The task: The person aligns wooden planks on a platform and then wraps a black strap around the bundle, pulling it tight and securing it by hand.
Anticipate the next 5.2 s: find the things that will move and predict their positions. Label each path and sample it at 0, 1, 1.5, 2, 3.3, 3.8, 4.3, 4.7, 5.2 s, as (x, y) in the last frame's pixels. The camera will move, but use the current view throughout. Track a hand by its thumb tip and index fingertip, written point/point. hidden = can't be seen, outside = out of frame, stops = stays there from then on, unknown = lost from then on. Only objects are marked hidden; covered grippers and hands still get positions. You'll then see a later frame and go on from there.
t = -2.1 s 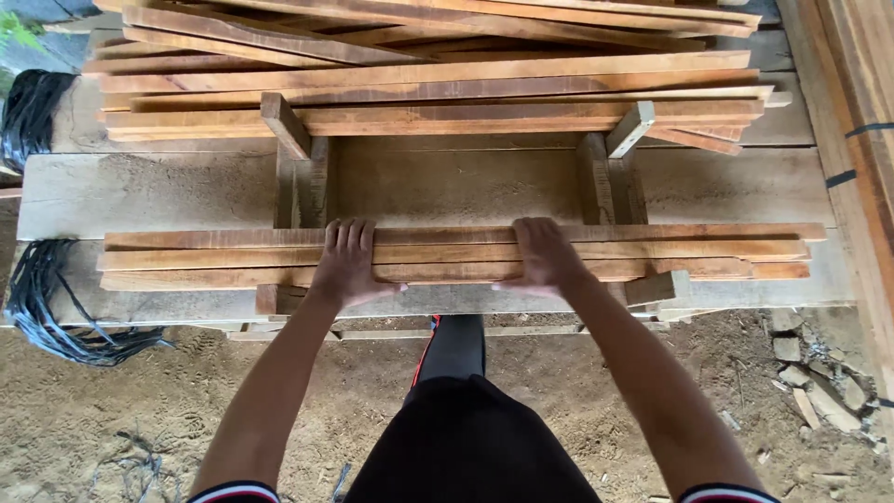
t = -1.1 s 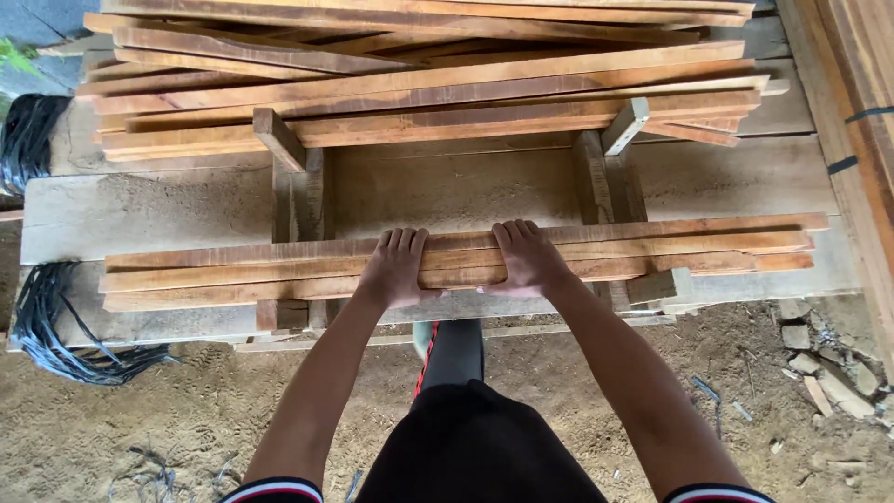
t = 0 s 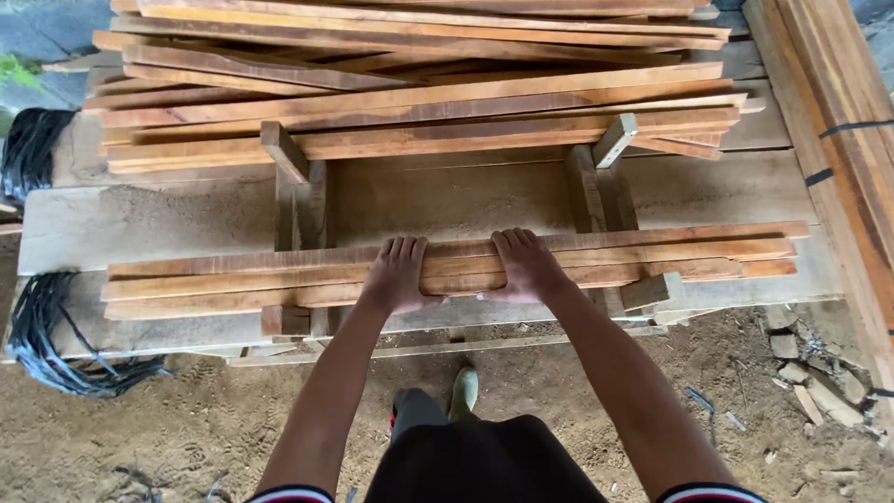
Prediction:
bundle of wooden planks: (460, 271) (431, 269) (409, 266) (410, 269) (380, 279) (360, 281) (370, 271) (376, 264) (361, 267)
left hand: (439, 303)/(425, 245) (317, 270)/(324, 234) (234, 310)/(222, 235) (230, 306)/(223, 238) (227, 307)/(214, 241) (182, 275)/(163, 235) (102, 249)/(134, 222) (183, 244)/(184, 227) (154, 246)/(174, 243)
right hand: (490, 298)/(494, 240) (450, 296)/(443, 237) (338, 302)/(348, 236) (342, 301)/(351, 239) (234, 259)/(268, 236) (227, 247)/(266, 236) (228, 237)/(256, 240) (226, 246)/(247, 245) (231, 246)/(260, 244)

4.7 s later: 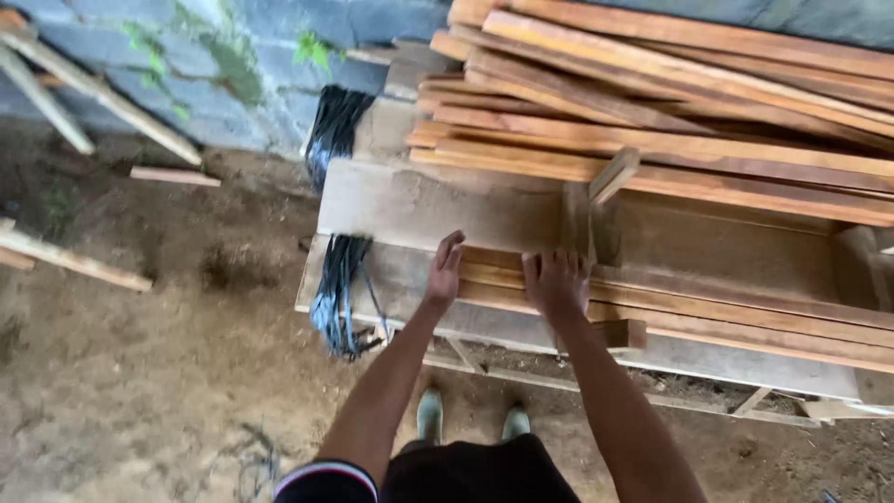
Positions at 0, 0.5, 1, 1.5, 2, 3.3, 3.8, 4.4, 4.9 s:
black plastic strap: (374, 296) (374, 296) (374, 296) (374, 296) (374, 296) (374, 296) (376, 285) (400, 286) (503, 275)
left hand: (461, 248)/(461, 232) (460, 246)/(465, 246) (462, 245)/(469, 245) (464, 243)/(469, 244) (464, 244)/(470, 245) (463, 247)/(466, 248) (397, 279)/(381, 278) (397, 252)/(396, 255) (502, 252)/(498, 261)
right hand: (529, 260)/(543, 263) (528, 260)/(548, 264) (526, 257)/(541, 263) (497, 254)/(513, 260) (497, 253)/(512, 260) (494, 258)/(510, 261) (501, 250)/(513, 251) (499, 251)/(511, 248) (501, 257)/(482, 265)

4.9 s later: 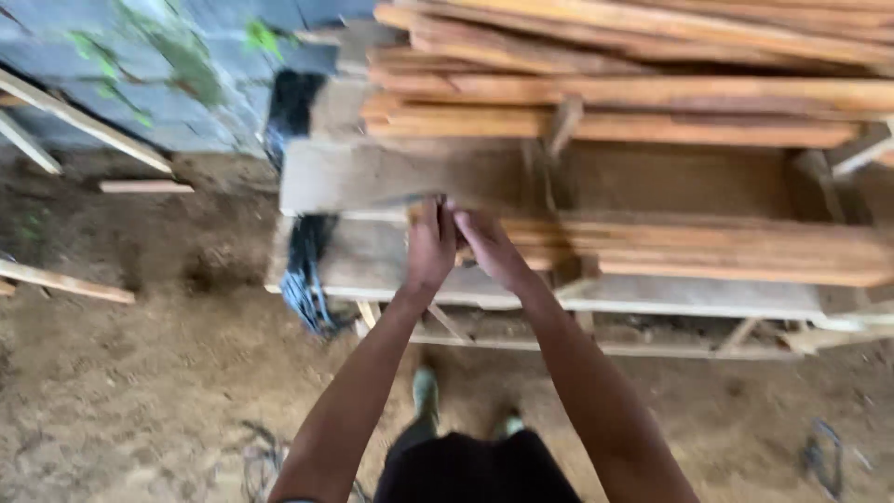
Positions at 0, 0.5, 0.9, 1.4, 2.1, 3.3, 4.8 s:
bundle of wooden planks: (677, 251) (677, 251) (677, 251) (677, 251) (677, 251) (708, 253) (699, 259)
black plastic strap: (444, 204) (577, 256) (612, 251) (635, 204) (721, 145) (683, 204) (757, 216)
left hand: (457, 201)/(456, 211) (473, 212)/(486, 219) (480, 223)/(489, 227) (542, 188)/(551, 195) (591, 162)/(580, 167) (658, 284)/(643, 225) (576, 311)/(580, 302)
right hand: (458, 208)/(446, 222) (621, 266)/(638, 293) (677, 268)/(670, 253) (604, 208)/(591, 204) (682, 194)/(683, 190) (647, 228)/(643, 233) (640, 227)/(633, 231)

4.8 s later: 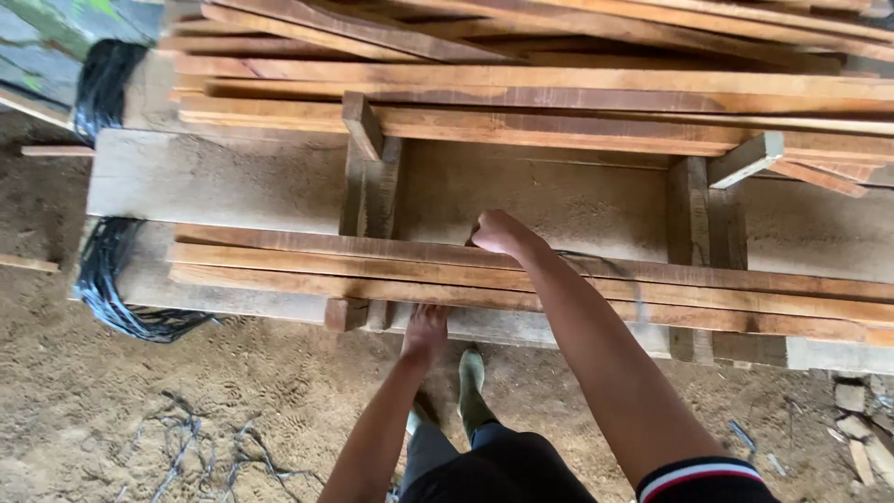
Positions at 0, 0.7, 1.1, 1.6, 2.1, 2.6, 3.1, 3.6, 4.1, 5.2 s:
black plastic strap: (566, 254) (417, 273) (396, 287) (400, 279) (397, 274) (396, 270) (399, 272) (408, 268) (402, 277) (403, 282)
left hand: (440, 315)/(446, 306) (402, 322)/(414, 318) (397, 329)/(410, 326) (393, 260)/(402, 243) (393, 219)/(405, 198) (397, 203)/(395, 191) (409, 209)/(399, 191) (420, 216)/(416, 208) (393, 209)/(399, 220) (391, 208)/(410, 215)
right hand: (481, 241)/(484, 240) (404, 238)/(407, 237) (386, 223)/(380, 222) (409, 213)/(409, 222) (424, 221)/(419, 220) (416, 212)/(421, 210) (446, 200)/(447, 213) (421, 187)/(417, 206) (431, 206)/(426, 199) (436, 212)/(435, 215)

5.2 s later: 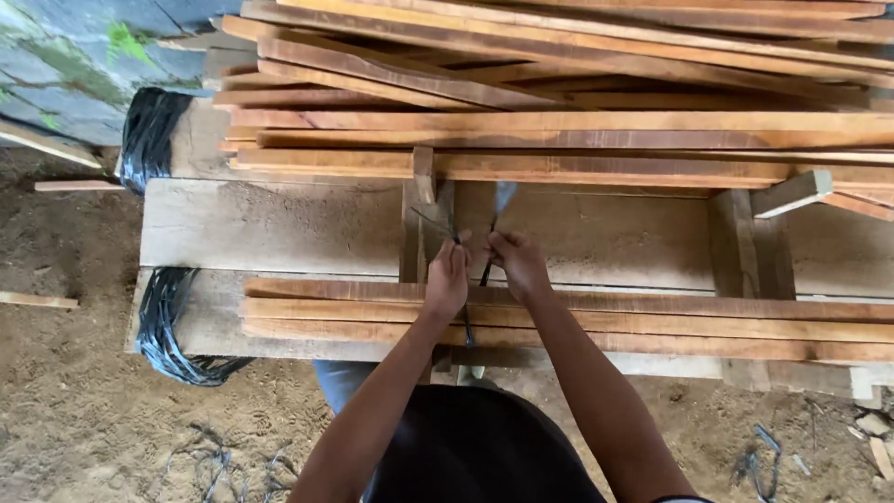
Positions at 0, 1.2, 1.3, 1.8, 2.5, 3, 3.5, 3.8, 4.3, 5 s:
black plastic strap: (467, 310) (466, 300) (467, 299) (469, 297) (467, 312) (470, 312) (474, 307) (477, 301) stops
left hand: (457, 241)/(473, 246) (472, 240)/(473, 236) (472, 242)/(474, 236) (480, 251)/(481, 264) (488, 263)/(482, 263) (492, 261)/(495, 286) (495, 253)/(490, 251) (491, 250)/(493, 255) (484, 249)/(486, 259) (482, 249)/(478, 259)
right hand: (490, 238)/(487, 240) (479, 238)/(473, 242) (480, 236)/(473, 242) (483, 226)/(481, 240) (493, 267)/(489, 264) (499, 259)/(493, 255) (499, 259)/(492, 249) (503, 267)/(494, 254) (499, 253)/(504, 254) (496, 251)/(500, 258)

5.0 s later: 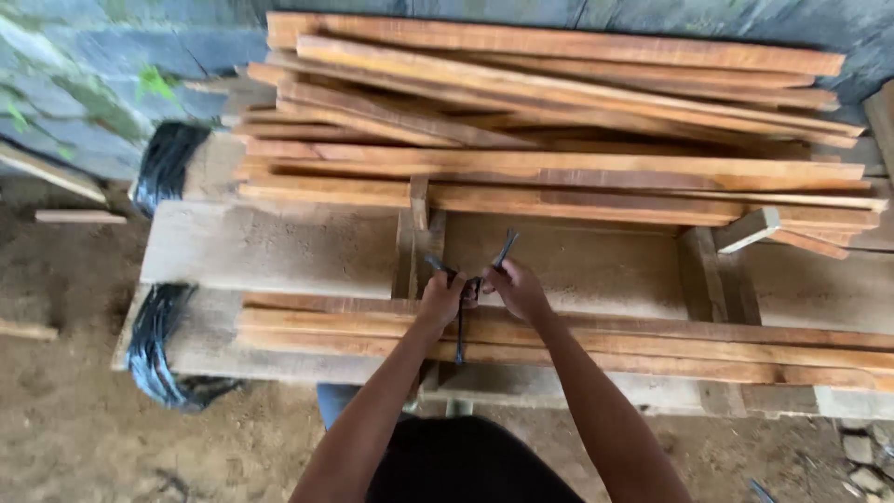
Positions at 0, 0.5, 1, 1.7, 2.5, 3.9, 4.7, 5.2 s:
left hand: (467, 275)/(463, 286) (457, 280)/(448, 281) (444, 298)/(437, 298) (440, 294)/(434, 294) (442, 293)/(435, 294) (445, 298)/(437, 300) (448, 294)/(442, 294) (446, 293)/(440, 291)
right hand: (479, 275)/(483, 283) (480, 295)/(483, 293) (474, 289)/(487, 285) (472, 288)/(488, 285) (474, 287)/(487, 295) (472, 296)/(474, 289) (480, 297)/(480, 287) (483, 301)/(479, 290)

